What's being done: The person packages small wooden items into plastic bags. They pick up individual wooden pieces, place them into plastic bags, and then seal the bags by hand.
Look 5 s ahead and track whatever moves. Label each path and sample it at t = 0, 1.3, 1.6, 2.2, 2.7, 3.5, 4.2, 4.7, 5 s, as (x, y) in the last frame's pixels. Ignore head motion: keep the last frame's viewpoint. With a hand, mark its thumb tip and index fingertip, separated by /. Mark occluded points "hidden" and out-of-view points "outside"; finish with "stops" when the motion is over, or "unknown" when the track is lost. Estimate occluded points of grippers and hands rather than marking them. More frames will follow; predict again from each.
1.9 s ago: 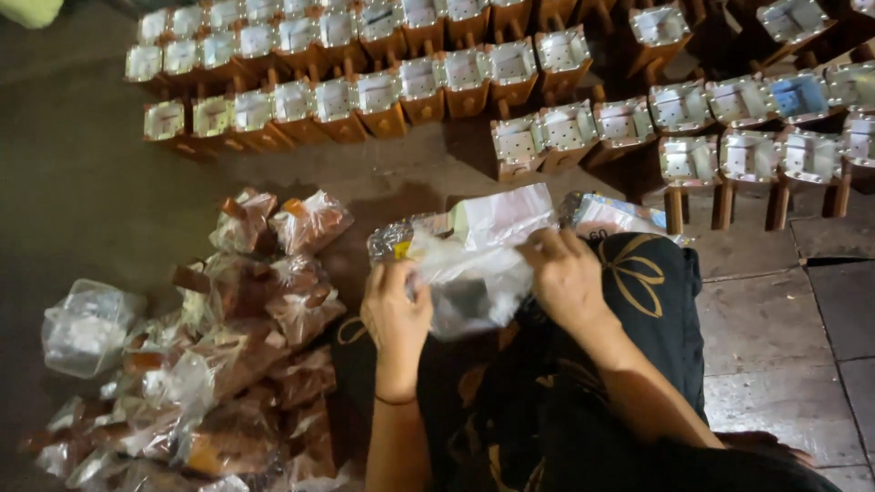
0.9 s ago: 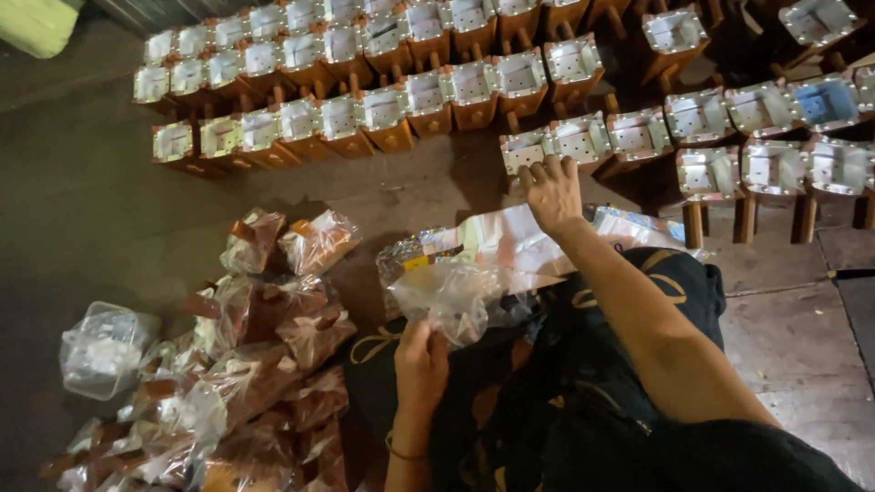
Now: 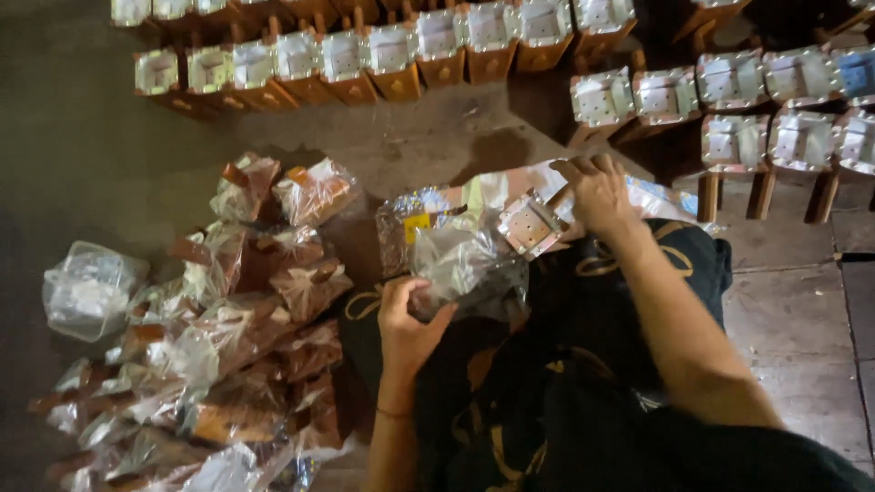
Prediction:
wooden incense burner with metal top: (533, 225) (504, 245) (531, 246) (454, 273) (454, 259) (486, 222) (505, 260) stops
clear plastic bag: (462, 262) (434, 275) (426, 278) (402, 267) (443, 261) (491, 235) (499, 256) (513, 256) (510, 254)
left hand: (449, 307)/(427, 284) (427, 293)/(429, 296) (410, 284)/(418, 289) (399, 295)/(408, 303) (514, 325)/(506, 320) (543, 304)/(509, 273) (493, 273)/(479, 275) (473, 259)/(467, 256) (479, 257)/(483, 258)
right hand: (573, 192)/(559, 172) (530, 271)/(535, 269) (560, 281)/(566, 280) (492, 274)/(489, 259) (510, 263)/(510, 262) (523, 255)/(521, 243) (538, 252)/(543, 220) (579, 246)/(577, 243) (575, 218)/(555, 221)

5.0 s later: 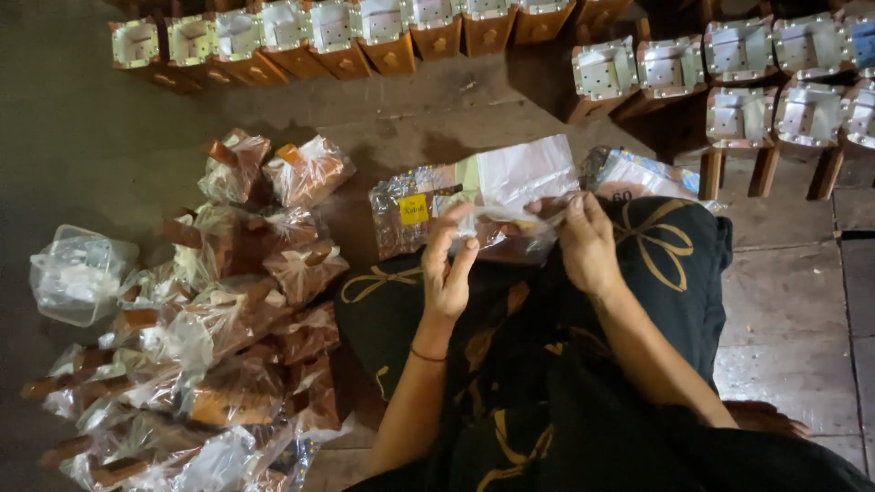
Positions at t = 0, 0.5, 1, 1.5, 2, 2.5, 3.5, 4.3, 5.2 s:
wooden incense burner with metal top: (506, 236) (500, 236) (501, 235) (492, 241) stops
clear plastic bag: (506, 234) (498, 232) (499, 231) (490, 235) stops
left hand: (473, 237)/(477, 238) (461, 209)/(466, 203) (477, 216)/(463, 172) (472, 218)/(463, 191) (466, 213)/(478, 196) (454, 223)/(450, 223) (486, 209)/(477, 195) (474, 214)/(469, 188) (470, 216)/(468, 197)
right hand: (572, 196)/(552, 200) (516, 210)/(529, 195) (461, 208)/(465, 209) (489, 208)/(484, 205) (482, 226)/(488, 224) (524, 219)/(520, 214) (487, 193)/(494, 192) (490, 205)/(481, 205) (482, 213)/(482, 206)

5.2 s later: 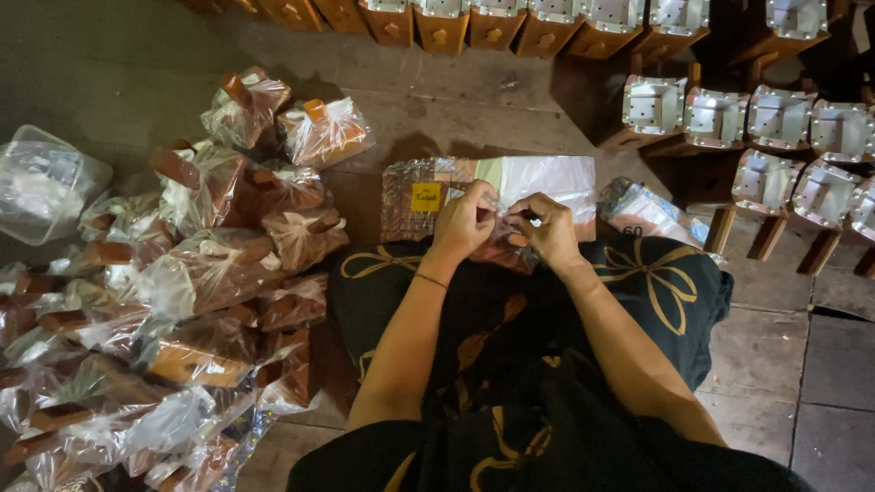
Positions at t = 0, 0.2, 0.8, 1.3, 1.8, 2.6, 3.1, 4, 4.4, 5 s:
wooden incense burner with metal top: (507, 246) (508, 246) (512, 245) (428, 182) (253, 118) (238, 108) stops
clear plastic bag: (506, 241) (505, 241) (512, 240) (430, 179) (257, 117) (238, 103) stops
stack of flat plastic bags: (544, 186) (544, 186) (544, 186) (544, 186) (544, 186) (527, 200) (545, 183) (567, 187) (561, 205) (505, 227)
left hand: (492, 218)/(496, 199) (481, 218)/(483, 200) (495, 243)/(507, 214) (410, 184)/(392, 164) (233, 109)/(241, 87) (263, 106)/(200, 63) (455, 234)/(436, 199) (568, 261)/(597, 195) (579, 274)/(604, 215) (550, 316)/(527, 219)
right hand: (506, 219)/(509, 211) (515, 223)/(519, 217) (538, 244)/(541, 221) (569, 221)/(574, 210) (570, 220)/(572, 213) (558, 216)/(579, 210) (594, 203)/(598, 206) (584, 256)/(599, 238) (589, 263)/(607, 250) (672, 244)/(649, 259)

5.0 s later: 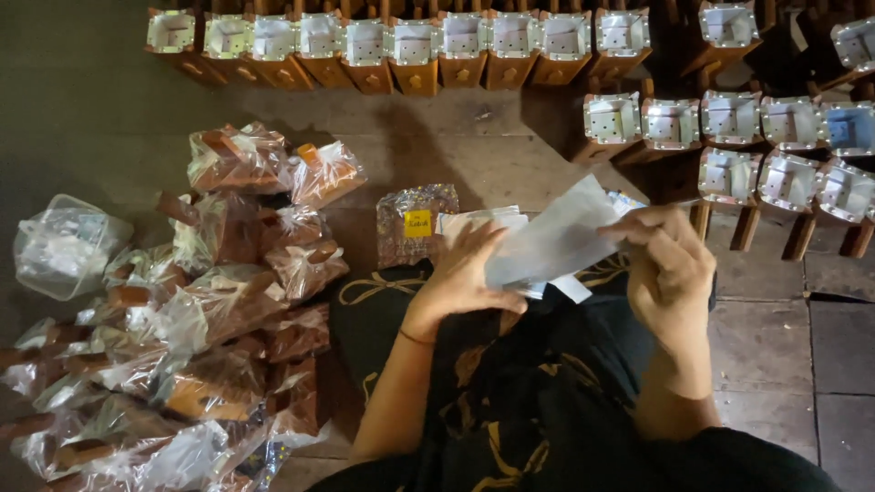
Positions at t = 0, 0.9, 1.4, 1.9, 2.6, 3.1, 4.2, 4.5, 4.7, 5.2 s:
wooden incense burner with metal top: (610, 124) (610, 124) (610, 124) (610, 124) (610, 124) (610, 124) (610, 124) (600, 127) (575, 165) (566, 185)
clear plastic bag: (558, 239) (605, 237) (606, 235) (576, 229) (484, 243) (482, 246) (496, 219) (502, 230) (501, 224) (512, 225)
stack of flat plastic bags: (485, 235) (490, 232) (483, 222) (484, 230) (482, 217) (489, 203) stops
left hand: (534, 312)/(508, 228) (546, 293)/(543, 251) (467, 277)/(507, 244) (500, 236)/(506, 249) (497, 258)/(490, 246) (425, 237)/(425, 227) (475, 270)/(476, 268) (455, 251)/(464, 257) (454, 250)/(456, 254) (446, 239)/(454, 227)
right hand: (628, 229)/(609, 245) (696, 198)/(689, 210) (733, 182)/(731, 184) (621, 207)/(635, 180) (503, 256)/(517, 257) (574, 271)/(590, 267) (623, 177)/(640, 138) (597, 163)/(593, 142) (547, 163)/(566, 179) (599, 182)/(591, 172)

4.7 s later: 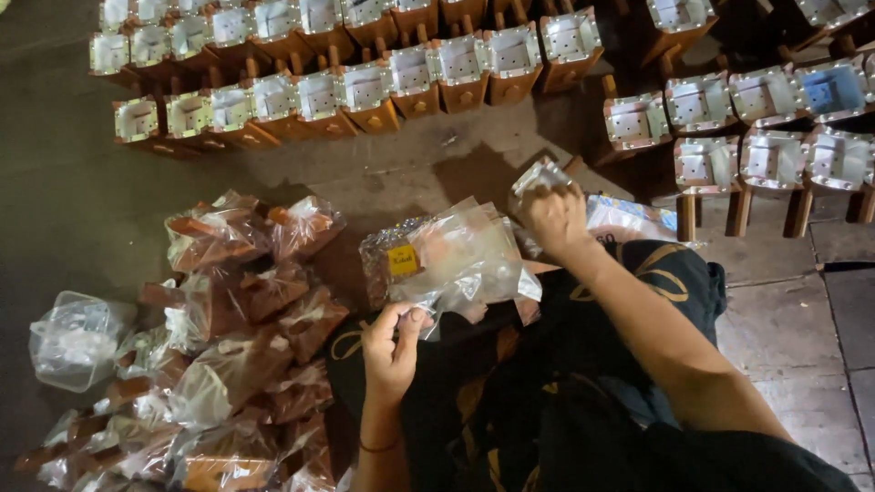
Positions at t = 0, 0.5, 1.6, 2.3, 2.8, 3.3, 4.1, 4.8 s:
wooden incense burner with metal top: (541, 187) (540, 203) (480, 313) (480, 274) (462, 285) (466, 282) (484, 276) (489, 270)
clear plastic bag: (462, 277) (468, 284) (386, 325) (391, 299) (426, 294) (449, 284) (487, 272) (485, 258)
left hand: (418, 314)/(423, 315) (404, 309)/(410, 295) (416, 343)/(414, 302) (383, 323)/(371, 290) (415, 311)/(409, 302) (451, 307)/(443, 295) (443, 299)/(439, 301) (450, 265)/(452, 264)
right hand: (510, 192)/(536, 202) (572, 196)/(562, 187) (505, 326)/(515, 311) (511, 322)/(505, 306) (504, 280)/(506, 289) (488, 278)/(487, 278) (554, 270)/(557, 264) (508, 228)/(513, 230)

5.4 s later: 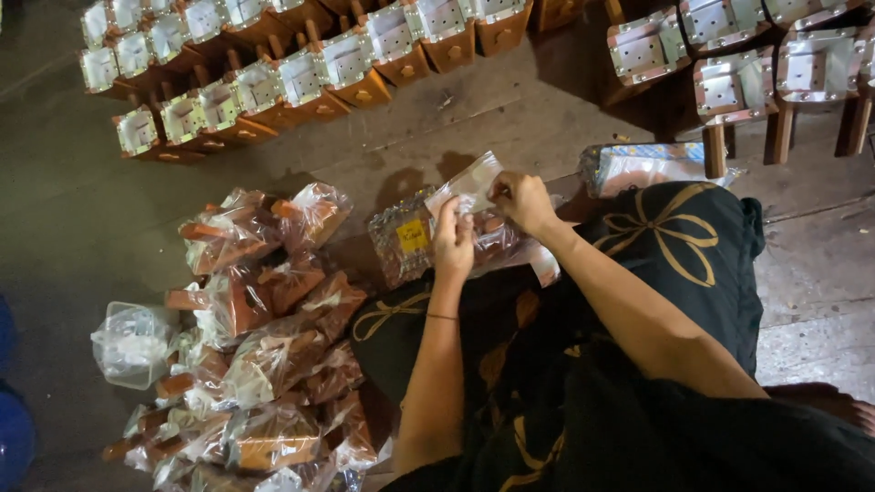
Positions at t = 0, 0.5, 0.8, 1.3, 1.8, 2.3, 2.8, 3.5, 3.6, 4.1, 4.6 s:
wooden incense burner with metal top: (494, 235) (499, 233) (491, 238) (487, 243) (480, 238) (476, 235) (479, 236) (475, 237) (475, 238) (474, 229) (482, 229)
clear plastic bag: (489, 230) (495, 228) (487, 232) (484, 237) (478, 234) (474, 229) (478, 233) (473, 234) (473, 234) (472, 225) (485, 227)
left hand: (474, 215)/(464, 198) (479, 223)/(462, 184) (464, 216)/(449, 190) (465, 228)/(470, 203) (432, 235)/(434, 229) (434, 223)/(442, 224) (461, 199)/(445, 183) (452, 215)/(440, 190) (448, 207)/(442, 190) (448, 209)/(448, 205) (488, 230)/(468, 198)
right hand: (490, 199)/(493, 193) (472, 204)/(466, 207) (475, 211)/(471, 203) (483, 229)/(472, 218) (519, 211)/(518, 207) (490, 200)/(491, 196) (445, 204)/(451, 205) (475, 212)/(461, 210) (471, 218)/(469, 211) (480, 201)/(466, 197) (516, 194)/(509, 178)

